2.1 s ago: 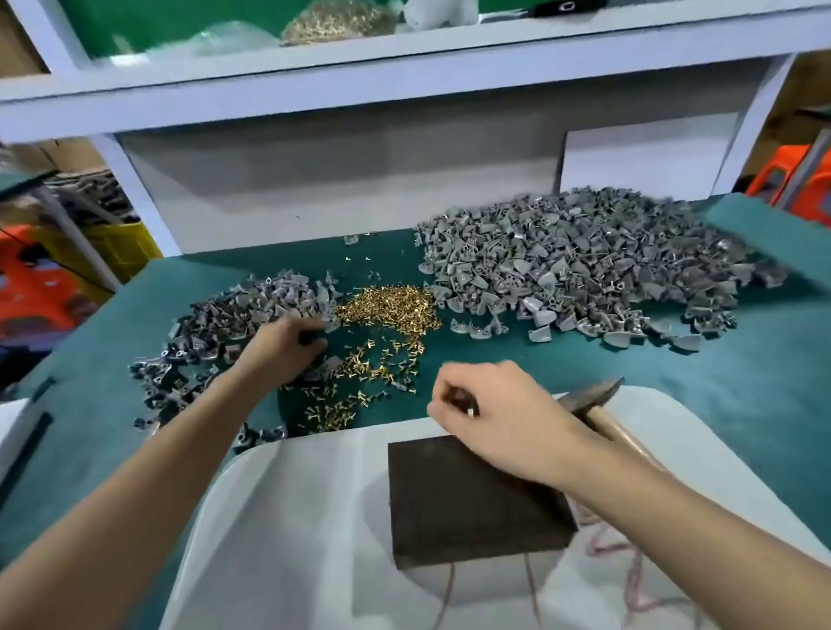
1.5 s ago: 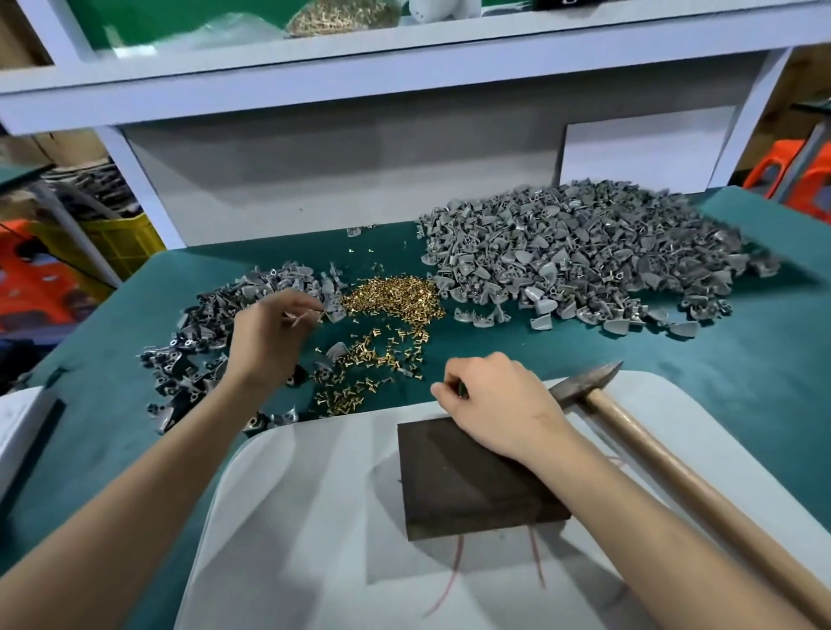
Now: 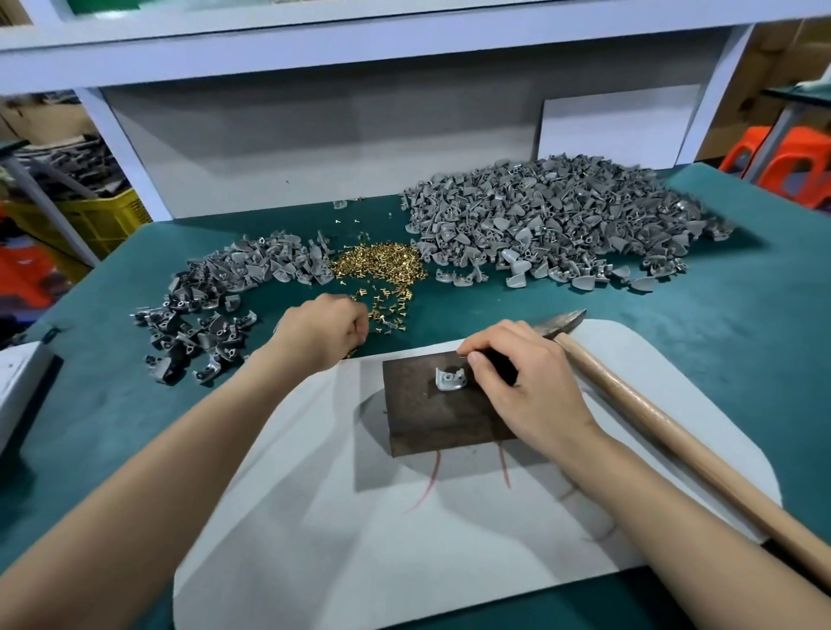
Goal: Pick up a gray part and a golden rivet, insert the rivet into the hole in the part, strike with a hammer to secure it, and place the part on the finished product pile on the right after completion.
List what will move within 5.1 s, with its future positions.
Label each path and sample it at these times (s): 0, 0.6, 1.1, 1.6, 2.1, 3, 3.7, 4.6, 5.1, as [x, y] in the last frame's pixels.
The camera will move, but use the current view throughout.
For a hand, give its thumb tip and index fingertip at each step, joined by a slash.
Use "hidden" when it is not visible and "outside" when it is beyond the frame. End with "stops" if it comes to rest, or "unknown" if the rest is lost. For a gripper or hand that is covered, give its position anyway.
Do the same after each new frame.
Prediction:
gray plastic part: [451, 378] [451, 378] [451, 378] [451, 378] [451, 378] [453, 360] [457, 371] stops
golden rivet: hidden [455, 338] [472, 402] [474, 367] [477, 327] [462, 351] [463, 378] stops
left hand: [353, 327]/[361, 336] [457, 345]/[451, 328] [431, 355]/[446, 341] [472, 385]/[468, 392] [474, 329]/[483, 332] [466, 353]/[458, 345] [462, 363]/[459, 354] [456, 383]/[447, 363] [458, 377]/[449, 361]
right hand: [472, 354]/[462, 355] [460, 349]/[451, 333] [480, 349]/[475, 352] [495, 339]/[490, 344] [488, 323]/[485, 320] [469, 353]/[467, 352] [467, 377]/[467, 377] stops

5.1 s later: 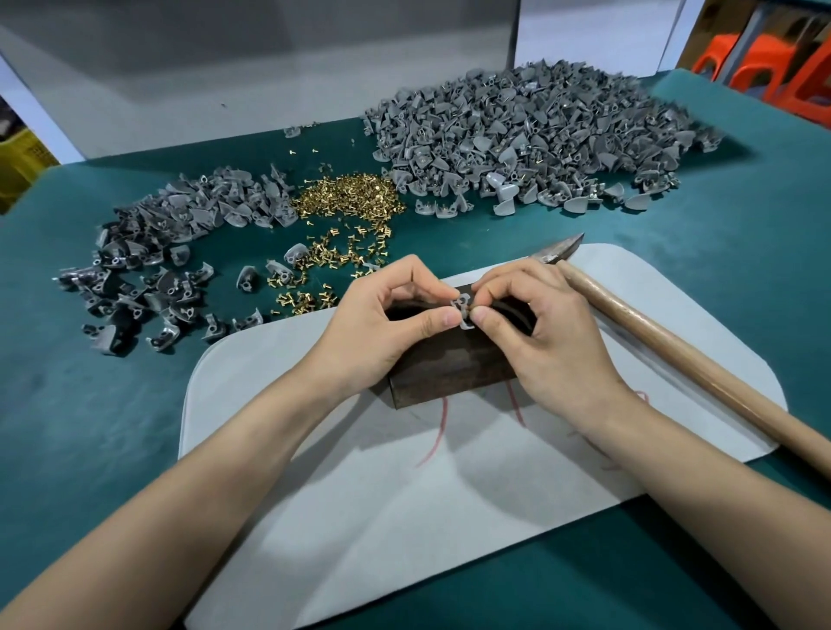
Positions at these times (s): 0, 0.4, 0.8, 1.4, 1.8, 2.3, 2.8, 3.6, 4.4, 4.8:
right hand: [470, 313]/[473, 313] [472, 311]/[475, 315] [471, 312]/[474, 316] [473, 311]/[475, 312] [472, 312]/[473, 314] [493, 295]/[483, 300] [473, 317]/[472, 310] [477, 311]/[480, 314] [476, 313]/[473, 315] [561, 308]/[590, 297]

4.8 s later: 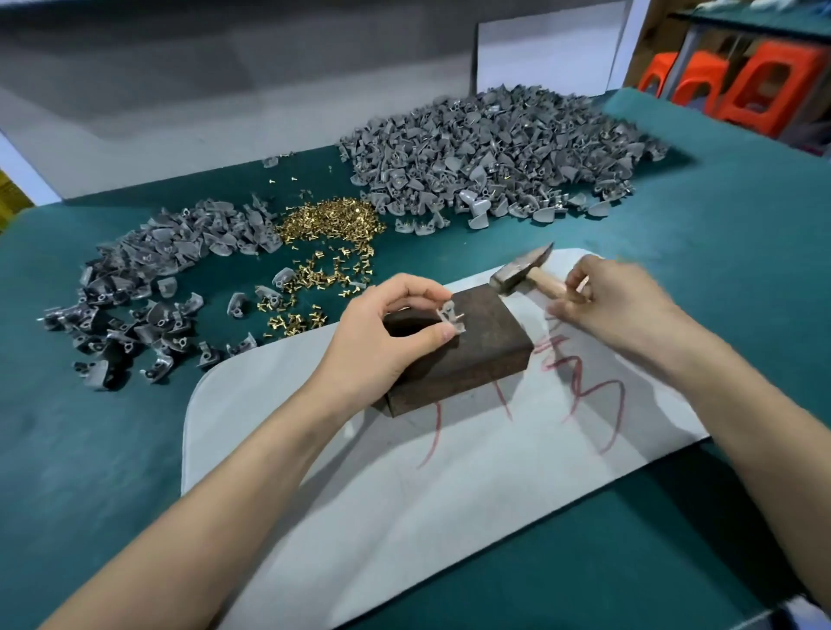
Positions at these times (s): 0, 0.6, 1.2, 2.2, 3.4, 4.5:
wooden-handled hammer: [649, 340] [711, 379] [702, 355] [719, 374] [722, 362] [689, 372]
gray plastic part: [451, 317] [505, 306] [521, 304] [514, 305] [514, 301] [514, 297]
golden rivet: [456, 318] [505, 302] [518, 300] [512, 299] stops
left hand: [453, 331]/[448, 302] [492, 306]/[495, 301] [510, 305]/[509, 304] [498, 310]/[497, 309] stops
right hand: [543, 309]/[568, 297] [570, 272]/[570, 279] [565, 259]/[591, 285] [569, 270]/[599, 295] [567, 257]/[587, 282] [583, 253]/[568, 273]

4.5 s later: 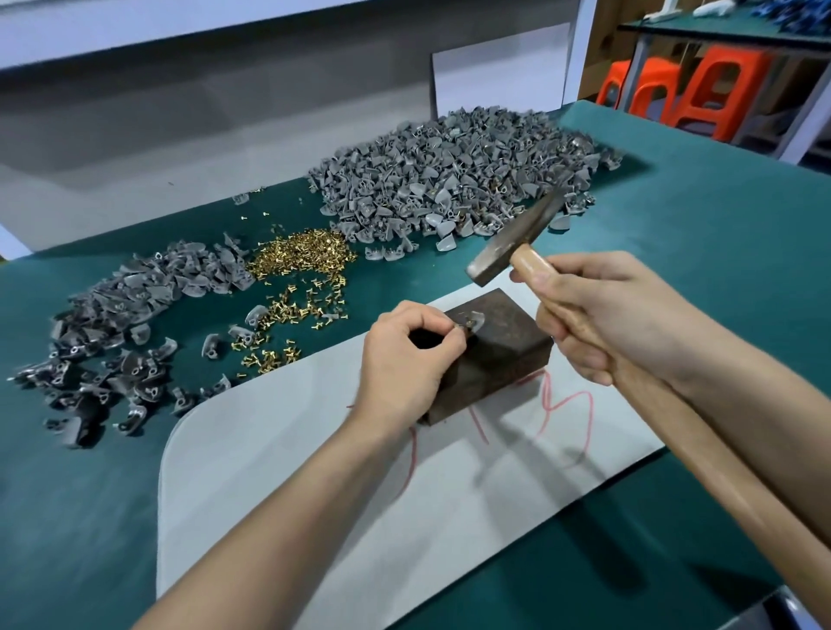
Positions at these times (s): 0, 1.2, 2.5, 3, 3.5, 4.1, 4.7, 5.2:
wooden-handled hammer: [634, 384] [591, 404] stops
gray plastic part: hidden hidden hidden [386, 278] hidden hidden [434, 301] [457, 300]
golden rivet: hidden hidden hidden hidden [470, 289] [469, 296] [484, 276] [487, 278]
left hand: [457, 333]/[462, 335] [343, 240]/[318, 211] [278, 309]/[278, 316] [414, 278]/[426, 284] [463, 287]/[478, 291] [467, 287]/[475, 298] [442, 314]/[453, 293] [474, 315]/[472, 285]
right hand: [528, 277]/[519, 295] [544, 295]/[546, 298] [537, 309]/[530, 294] [490, 275]/[474, 241] [472, 291]/[469, 285] [470, 292]/[480, 288] [483, 275]/[495, 277] [482, 276]/[497, 279]

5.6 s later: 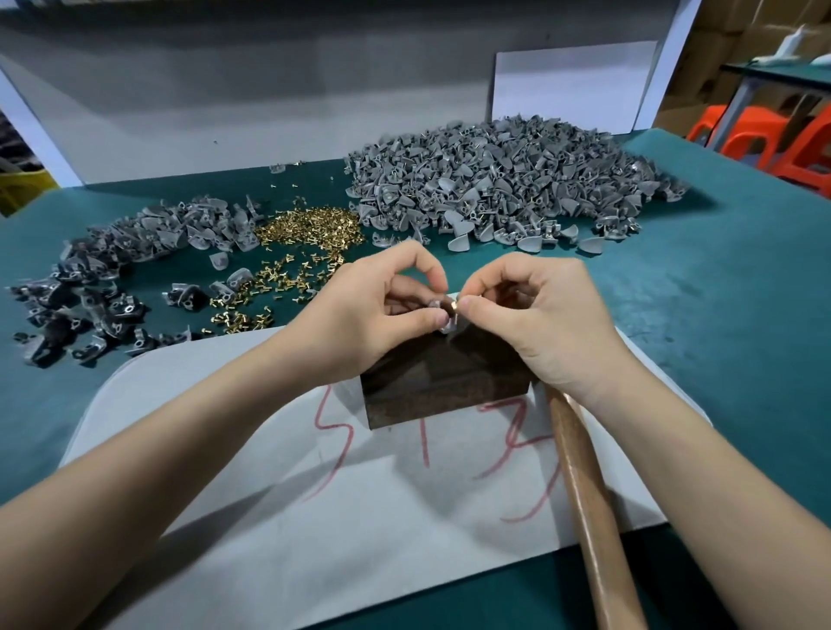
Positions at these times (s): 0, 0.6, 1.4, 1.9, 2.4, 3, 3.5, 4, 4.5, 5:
golden rivet: [454, 305] [456, 322] [453, 319] [453, 323] [455, 320] [454, 321] [453, 324] [453, 321] [458, 326] [462, 327]
left hand: [443, 321]/[447, 294] [441, 326]/[454, 302] [449, 332]/[443, 305] [446, 337]/[435, 315] [446, 334]/[437, 310] [446, 334]/[434, 312] [444, 335]/[434, 314] [443, 334]/[435, 311] [450, 340]/[452, 315] [453, 340]/[450, 315]
right hand: [452, 305]/[460, 305] [453, 327]/[454, 327] [449, 317]/[451, 322] [451, 325]/[455, 327] [452, 324]/[457, 323] [451, 325]/[456, 327] [450, 330]/[454, 331] [454, 328]/[454, 332] [458, 335]/[459, 340] [466, 331]/[470, 340]

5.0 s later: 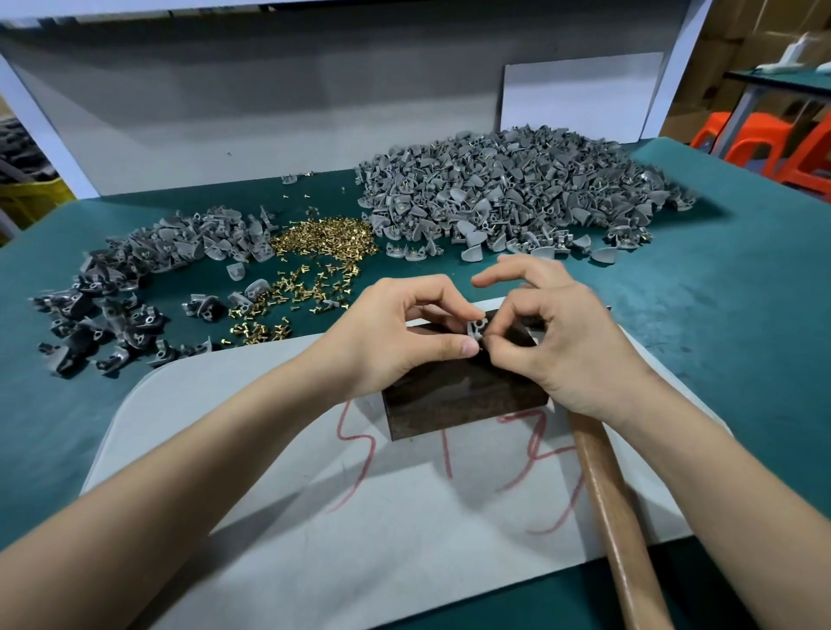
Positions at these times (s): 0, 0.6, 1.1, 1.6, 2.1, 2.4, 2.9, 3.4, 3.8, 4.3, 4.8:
wooden-handled hammer: [599, 461] [599, 461] [599, 461] [599, 461] [599, 461] [599, 461] [599, 461] [599, 456] [720, 435] [676, 449] [694, 420]
left hand: [473, 350]/[470, 326] [472, 353]/[473, 327] [474, 356]/[470, 332] [475, 355]/[473, 328] [472, 353]/[470, 329] [473, 357]/[475, 327] [473, 341]/[468, 322] [468, 334]/[479, 298] [472, 335]/[476, 334] [475, 330]/[472, 321] [469, 328]/[472, 329]
right hand: [485, 342]/[490, 351] [484, 342]/[491, 353] [482, 344]/[489, 353] [483, 346]/[488, 355] [480, 344]/[480, 353] [493, 331]/[483, 339] [485, 339]/[486, 337] [544, 346]/[578, 361] [582, 299]/[596, 323] [504, 278]/[533, 307] [515, 228]/[541, 284]

